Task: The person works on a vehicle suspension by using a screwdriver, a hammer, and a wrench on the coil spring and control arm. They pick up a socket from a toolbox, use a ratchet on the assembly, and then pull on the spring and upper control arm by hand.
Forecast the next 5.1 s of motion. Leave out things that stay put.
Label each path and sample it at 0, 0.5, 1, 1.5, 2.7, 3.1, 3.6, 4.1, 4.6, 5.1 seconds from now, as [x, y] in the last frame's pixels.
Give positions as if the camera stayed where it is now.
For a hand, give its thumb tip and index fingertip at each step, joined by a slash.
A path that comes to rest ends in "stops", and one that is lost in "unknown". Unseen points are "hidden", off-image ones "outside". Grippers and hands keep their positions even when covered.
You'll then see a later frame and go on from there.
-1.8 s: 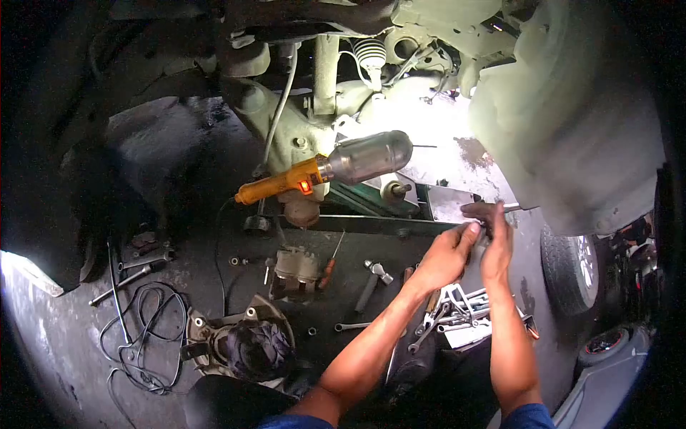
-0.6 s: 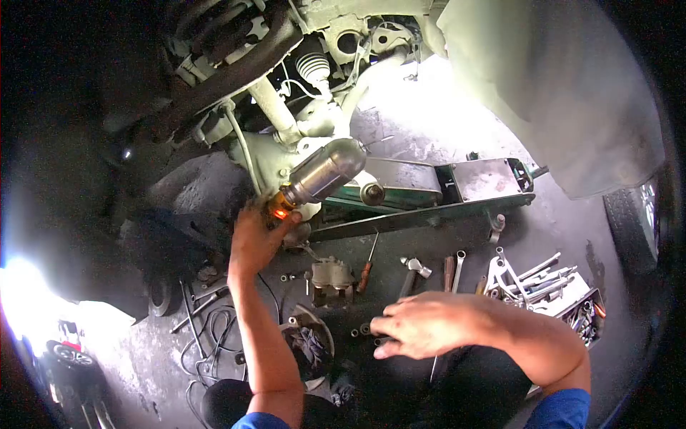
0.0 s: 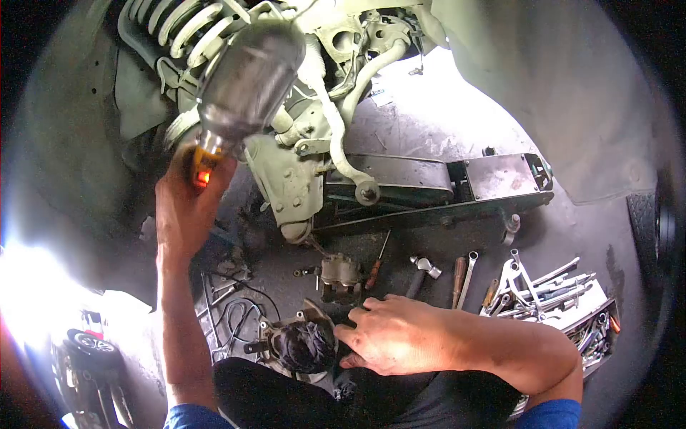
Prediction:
work light with yellow handle and metal shade: [234, 109] [254, 129] [295, 108] [272, 191] [191, 188] [185, 191] [182, 189] [192, 187] [183, 195] [173, 211]
long screwdriver with brown handle: [456, 299] [456, 299] [456, 299] [456, 299] [409, 66] [220, 95] [250, 122] [245, 135] [156, 248] [156, 254]
left hand: [228, 160]/[206, 155] [252, 181]/[237, 179] [292, 158]/[272, 155] [256, 240]/[241, 224] [184, 247]/[178, 240] [177, 251]/[172, 245] [175, 247]/[168, 243] [182, 247]/[174, 239] [173, 253]/[166, 243] [165, 264]/[156, 255]
right hand: [349, 365]/[353, 333] [358, 373]/[352, 345] [364, 355]/[351, 329] [472, 277]/[476, 276] unknown

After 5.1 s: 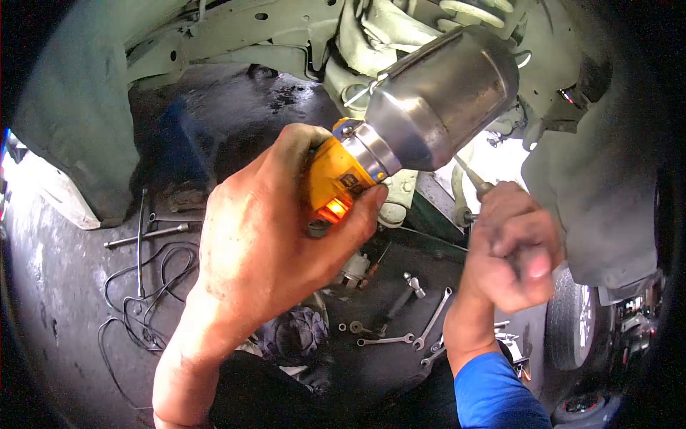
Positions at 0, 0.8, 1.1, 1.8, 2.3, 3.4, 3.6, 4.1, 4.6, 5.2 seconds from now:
work light with yellow handle and metal shade: [411, 120] [505, 9] [477, 12] outside outside outside outside outside outside [485, 16]
long screwdriver with brown handle: [493, 197] [606, 279] [582, 269] [581, 255] [607, 263] hidden hidden hidden [629, 189] [603, 198]
left hand: [365, 191]/[328, 156] [505, 145]/[437, 105] [466, 155]/[396, 104] [573, 94]/[519, 46] [558, 98]/[515, 58] outside outside/[320, 5] [399, 42]/[341, 36] [424, 62]/[374, 54] [479, 94]/[438, 74]
right hand: [542, 261]/[499, 240] [547, 268]/[526, 249] [520, 275]/[506, 245] [525, 257]/[524, 246] [575, 248]/[549, 241] unknown

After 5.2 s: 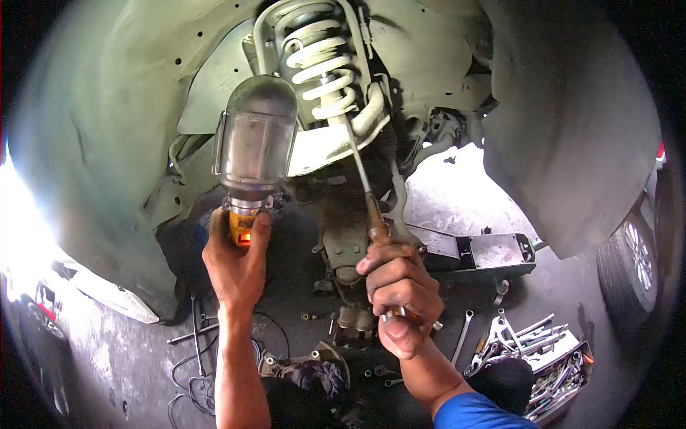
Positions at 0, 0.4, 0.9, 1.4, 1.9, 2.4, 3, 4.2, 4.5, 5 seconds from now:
work light with yellow handle and metal shade: [253, 157] [309, 170] [323, 183] [357, 200] [366, 205] [359, 209] [357, 209] [349, 207] stops
long screwdriver with brown handle: [375, 217] [375, 228] [493, 248] [517, 275] [464, 299] [447, 328] stops
left hand: [261, 214]/[245, 215] [303, 231]/[273, 211] [314, 245]/[286, 218] [345, 244]/[323, 227] [358, 245]/[333, 226] [350, 246]/[326, 230] [344, 248]/[324, 231] stops
right hand: [388, 327]/[378, 306] [385, 316]/[386, 302] [592, 311]/[562, 333] [541, 213]/[526, 238] [472, 257]/[468, 265] [402, 273]/[398, 273] [364, 231]/[371, 209] [384, 228]/[382, 217] [383, 237]/[390, 229] [377, 226]/[372, 228]

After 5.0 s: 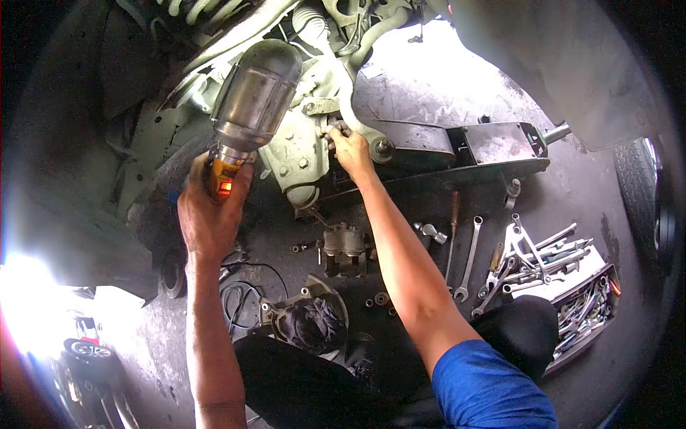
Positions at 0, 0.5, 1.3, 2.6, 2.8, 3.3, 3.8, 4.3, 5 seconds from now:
work light with yellow handle and metal shade: [247, 118] [246, 118] [244, 122] [264, 160] [271, 170] [246, 144] [309, 149] stops
short metal stabilizer link with ball joints: [383, 299] [383, 299] [383, 299] [383, 299] [383, 299] [383, 299] [382, 288] [345, 267] [250, 208]
left hand: [244, 169]/[220, 158] [245, 168]/[220, 158] [239, 172]/[214, 159] [254, 203]/[232, 179] [258, 209]/[234, 183] [247, 186]/[222, 179] [300, 173]/[277, 149] [303, 178]/[274, 155] [274, 200]/[273, 182]
right hand: [329, 129]/[325, 134] [333, 126]/[324, 131] [330, 130]/[329, 129] [426, 157]/[430, 160] [442, 196]/[445, 202] [399, 294]/[406, 283] [389, 283]/[398, 283] [352, 256]/[366, 257] [314, 162]/[302, 176]

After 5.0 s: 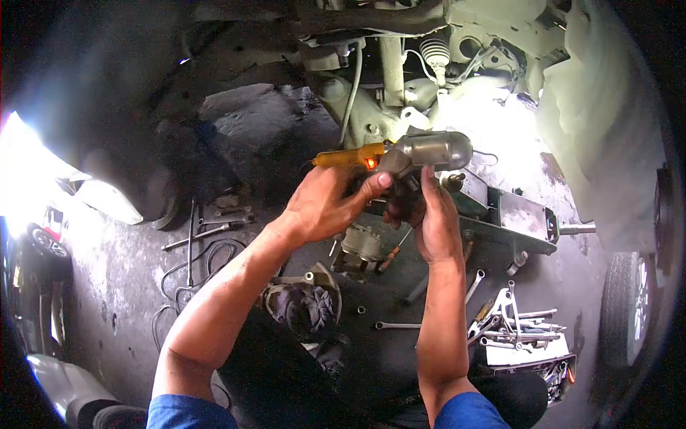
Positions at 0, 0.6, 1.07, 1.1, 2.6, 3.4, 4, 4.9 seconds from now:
short metal stabilizer link with ball joints: [400, 178] [388, 211] [411, 210] [411, 210] [378, 188] [452, 197] [458, 206] [448, 206]
left hand: [392, 181]/[375, 163] [411, 212]/[382, 205] [425, 212]/[380, 227] [426, 214]/[380, 229] [390, 202]/[382, 161] [397, 201]/[393, 160] [404, 211]/[400, 183] [396, 211]/[385, 205]
right hand: [432, 167]/[402, 172] [448, 194]/[422, 187] [479, 174]/[442, 173] [480, 171]/[444, 170] [455, 164]/[426, 159] [478, 175]/[431, 173] [439, 169]/[402, 190] [435, 167]/[406, 194]

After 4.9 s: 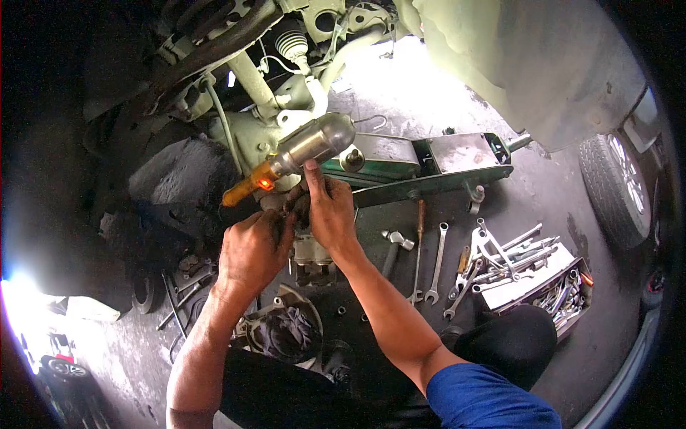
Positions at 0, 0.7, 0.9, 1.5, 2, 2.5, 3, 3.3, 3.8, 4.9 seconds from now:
short metal stabilizer link with ball joints: [290, 211] [291, 206] [287, 204] [300, 207] [294, 210] [283, 196] [270, 185] [261, 188] [264, 188] [261, 196]
left hand: [288, 223]/[278, 221] [290, 214]/[285, 226] [279, 205]/[278, 243] [293, 210]/[282, 243] [292, 216]/[281, 244] [279, 203]/[278, 229] [255, 189]/[258, 195] [246, 188]/[252, 207] [247, 188]/[248, 194] [235, 185]/[251, 201]
right hand: [309, 163]/[303, 198] [301, 165]/[281, 190] [301, 177]/[282, 183] [305, 174]/[297, 184] [291, 165]/[285, 184] [303, 193]/[304, 156] [290, 176]/[284, 171] [273, 189]/[270, 189] [280, 172]/[281, 191] [285, 176]/[264, 193]

